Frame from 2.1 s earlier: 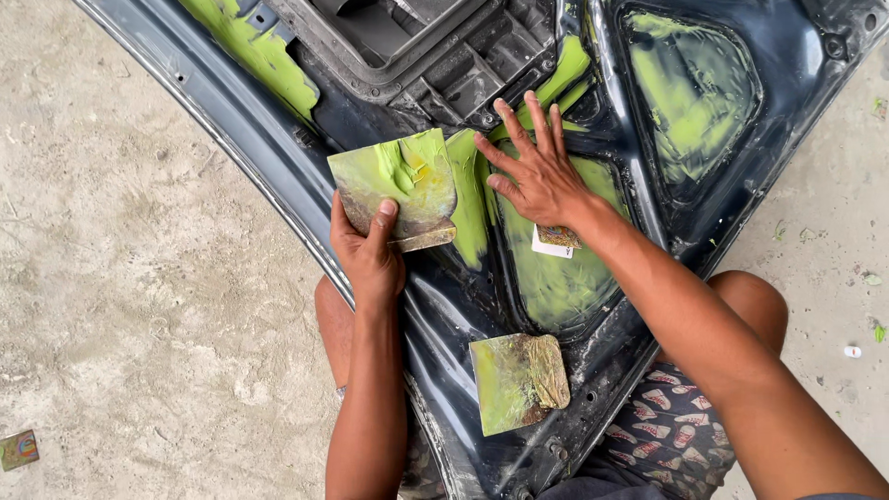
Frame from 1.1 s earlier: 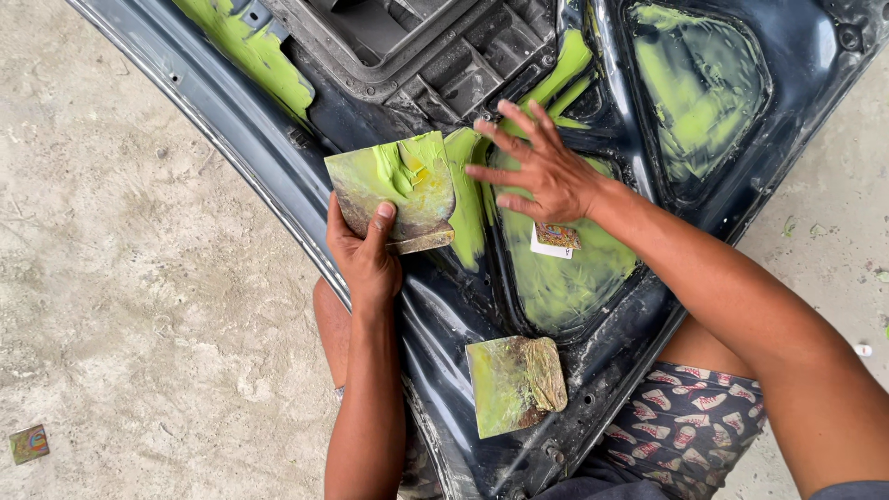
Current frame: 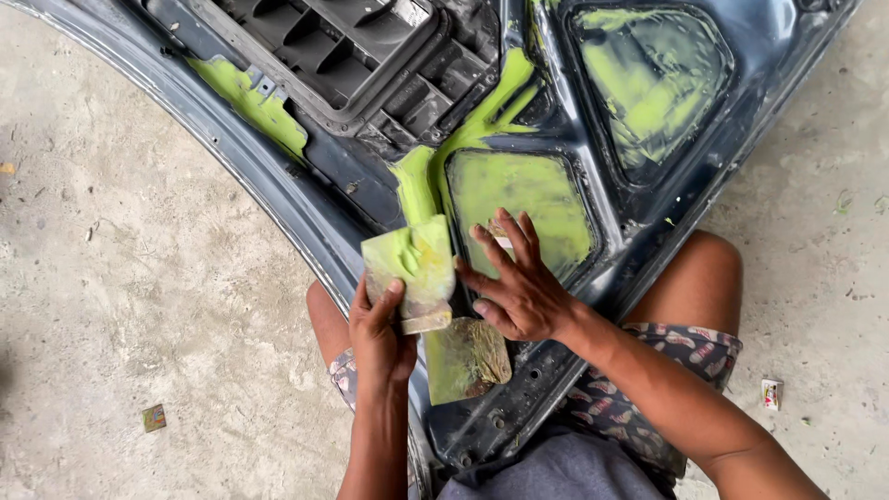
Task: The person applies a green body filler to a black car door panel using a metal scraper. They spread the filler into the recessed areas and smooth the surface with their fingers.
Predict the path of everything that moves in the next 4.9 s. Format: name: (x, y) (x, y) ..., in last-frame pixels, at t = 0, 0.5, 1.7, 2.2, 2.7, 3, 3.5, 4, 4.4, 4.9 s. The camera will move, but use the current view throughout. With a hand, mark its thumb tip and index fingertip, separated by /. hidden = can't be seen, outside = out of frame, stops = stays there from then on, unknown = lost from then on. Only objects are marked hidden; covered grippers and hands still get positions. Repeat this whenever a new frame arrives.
metal scraper with green filler blob and yellow stain: (410, 274) (372, 310) (329, 348) (334, 347) (337, 341) (337, 347) (338, 343) (349, 348) stops
left hand: (399, 277)/(387, 255) (367, 319)/(333, 297) (322, 360)/(307, 333) (325, 360)/(310, 329) (327, 355)/(304, 319) (328, 360)/(313, 328) (328, 351)/(308, 326) (342, 356)/(321, 332) stops
right hand: (475, 304)/(450, 266) (442, 215)/(445, 179) (408, 208)/(432, 180) (412, 228)/(433, 198) (425, 251)/(441, 232) (472, 229)/(431, 192) (469, 237)/(447, 239) (472, 232)/(445, 229) (466, 231)/(444, 219) (489, 268)/(455, 266)

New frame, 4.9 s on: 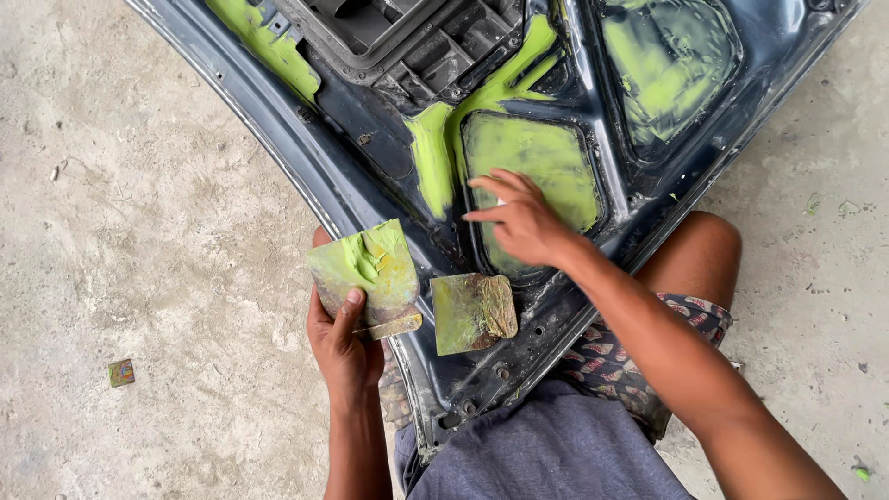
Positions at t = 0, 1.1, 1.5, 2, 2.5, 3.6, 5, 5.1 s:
metal scraper with green filler blob and yellow stain: (365, 279) (364, 264) (383, 253) (473, 235) (525, 256) (495, 262) (532, 261) (542, 264)
metal scraper with thick crusted grip: (472, 312) (472, 312) (506, 283) (546, 211) (574, 221) (666, 195) (638, 234) (653, 217)
left hand: (356, 285)/(334, 260) (360, 279)/(333, 247) (387, 278)/(347, 247) (479, 262)/(459, 225) (537, 292)/(537, 218) (472, 264)/(465, 264) (531, 256)/(522, 254) (528, 261)/(519, 261)
right hand: (504, 226)/(470, 220) (506, 294)/(536, 236) (511, 283)/(512, 262) (570, 216)/(575, 198) (577, 217)/(584, 194) (681, 195)/(690, 156) (664, 259)/(640, 261) (654, 247)/(646, 244)

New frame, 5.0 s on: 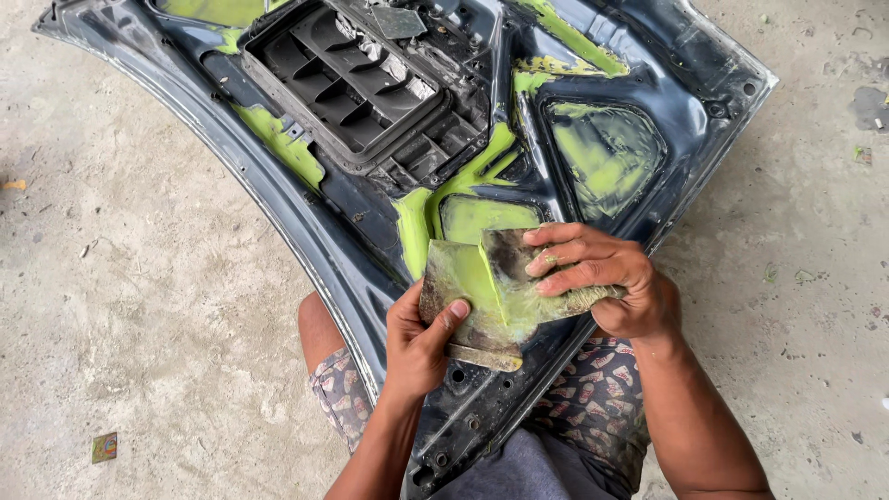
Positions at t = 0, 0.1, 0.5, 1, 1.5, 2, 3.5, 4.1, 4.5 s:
metal scraper with green filler blob and yellow stain: (469, 303) (480, 306) (482, 312) (454, 288) (468, 307) (464, 354) (513, 275) (528, 295) (549, 276)
metal scraper with thick crusted grip: (545, 278) (554, 265) (586, 269) (596, 244) (625, 248) (520, 277) (588, 253) (620, 279) (666, 203)
left hand: (468, 298)/(461, 297) (468, 303)/(462, 304) (465, 303)/(458, 295) (438, 285)/(430, 272) (448, 315)/(440, 276) (481, 339)/(515, 336) (507, 297)/(510, 282) (511, 301)/(518, 286) (527, 280)/(531, 253)
right hand: (563, 295)/(541, 296) (553, 286)/(546, 283) (599, 270)/(583, 274) (597, 255)/(591, 242) (631, 260)/(625, 267) (525, 279)/(521, 254) (595, 258)/(623, 252) (647, 316)/(616, 295) (651, 205)/(639, 198)

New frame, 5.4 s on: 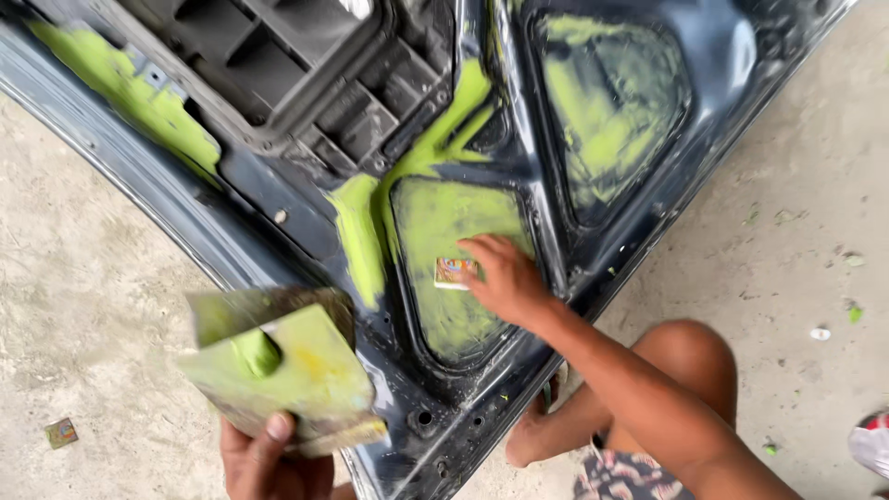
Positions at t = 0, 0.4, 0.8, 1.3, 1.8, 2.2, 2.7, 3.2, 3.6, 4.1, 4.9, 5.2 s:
metal scraper with green filler blob and yellow stain: (285, 382) (341, 394) (374, 402) (398, 359) (500, 276) (471, 294) (413, 284) (326, 319) (319, 337) (314, 340) (325, 338) (328, 339)
metal scraper with thick crusted grip: (267, 317) (318, 358) (348, 382) (385, 330) (476, 264) (507, 211) stops
small white and orange card: (454, 272) (499, 249) (500, 241) (502, 231) (485, 205) stops
right hand: (458, 279)/(456, 246) (489, 258)/(491, 253) (528, 314)/(522, 292) (516, 238)/(509, 229) (501, 241)/(478, 242) (515, 201)/(513, 178) (422, 271)/(401, 241) (396, 223)/(387, 204) (381, 229)/(383, 206) (382, 239)/(382, 209) (401, 249)/(384, 218) (397, 238)/(379, 204)

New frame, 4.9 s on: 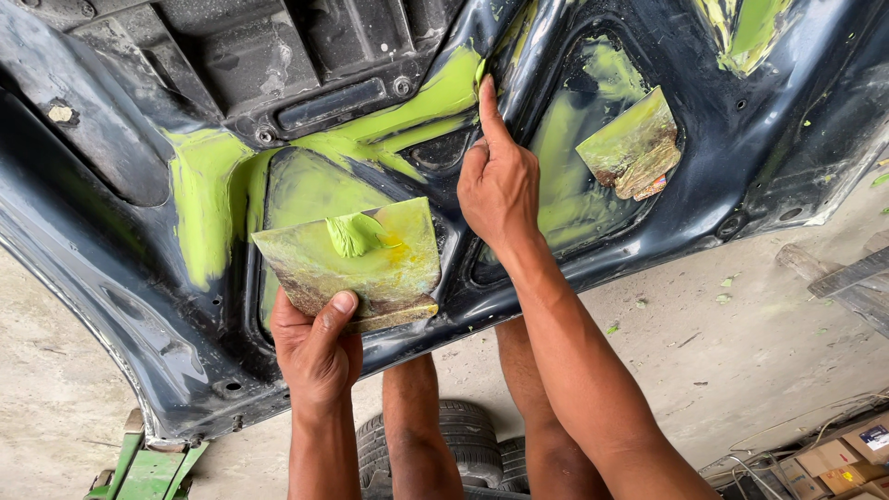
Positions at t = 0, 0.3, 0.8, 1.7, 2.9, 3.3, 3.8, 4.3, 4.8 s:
metal scraper with green filler blob and yellow stain: (353, 265) (356, 267) (360, 269) (360, 274) (371, 275) (374, 277) (377, 277) (377, 282) (373, 285)
left hand: (346, 296)/(322, 258) (348, 298)/(325, 260) (352, 300)/(330, 262) (354, 304)/(333, 270) (362, 303)/(344, 272) (366, 304)/(350, 273) (368, 305)/(351, 275) (367, 309)/(352, 278) (365, 312)/(350, 283)
right hand: (488, 147)/(487, 80) (494, 134)/(499, 63) (484, 151)/(487, 82) (478, 143)/(482, 80) (485, 131)/(488, 64) (511, 127)/(493, 69) (498, 151)/(496, 92) (494, 141)/(507, 79) (479, 148)/(481, 81)

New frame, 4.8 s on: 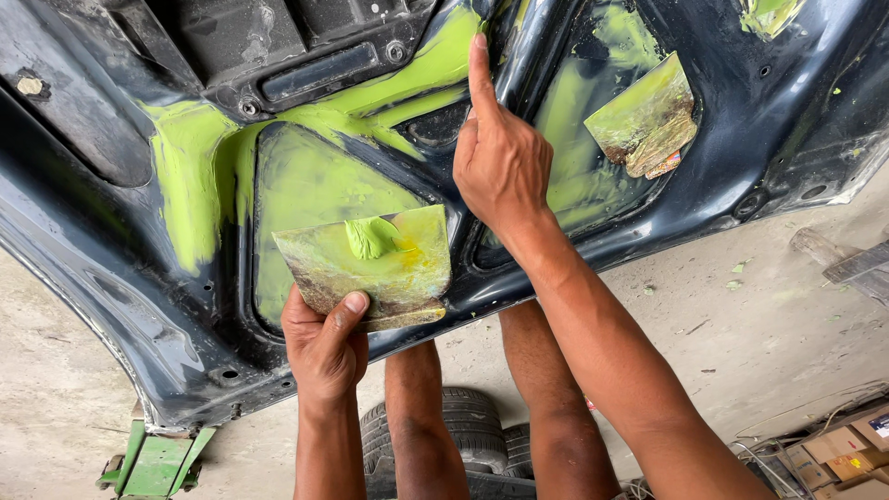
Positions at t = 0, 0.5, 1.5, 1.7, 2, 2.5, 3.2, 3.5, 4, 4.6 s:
metal scraper with green filler blob and yellow stain: (367, 268) (372, 268) (381, 268) (380, 270) (383, 269) (376, 267) (382, 243) (378, 234) (356, 243) (355, 249)
left hand: (358, 296)/(342, 266) (363, 296)/(347, 265) (370, 296)/(354, 265) (371, 297)/(353, 266) (372, 297)/(355, 266) (366, 296)/(350, 265) (375, 268)/(360, 255) (372, 260)/(357, 249) (352, 274)/(333, 246) (350, 279)/(333, 256)
right hand: (479, 120)/(480, 44) (498, 112)/(501, 39) (505, 127)/(498, 59) (490, 117)/(494, 43) (484, 130)/(491, 54) (490, 142)/(494, 72) (489, 236)/(469, 176) (461, 278)/(428, 238) (488, 131)/(494, 68) (478, 143)/(485, 92)

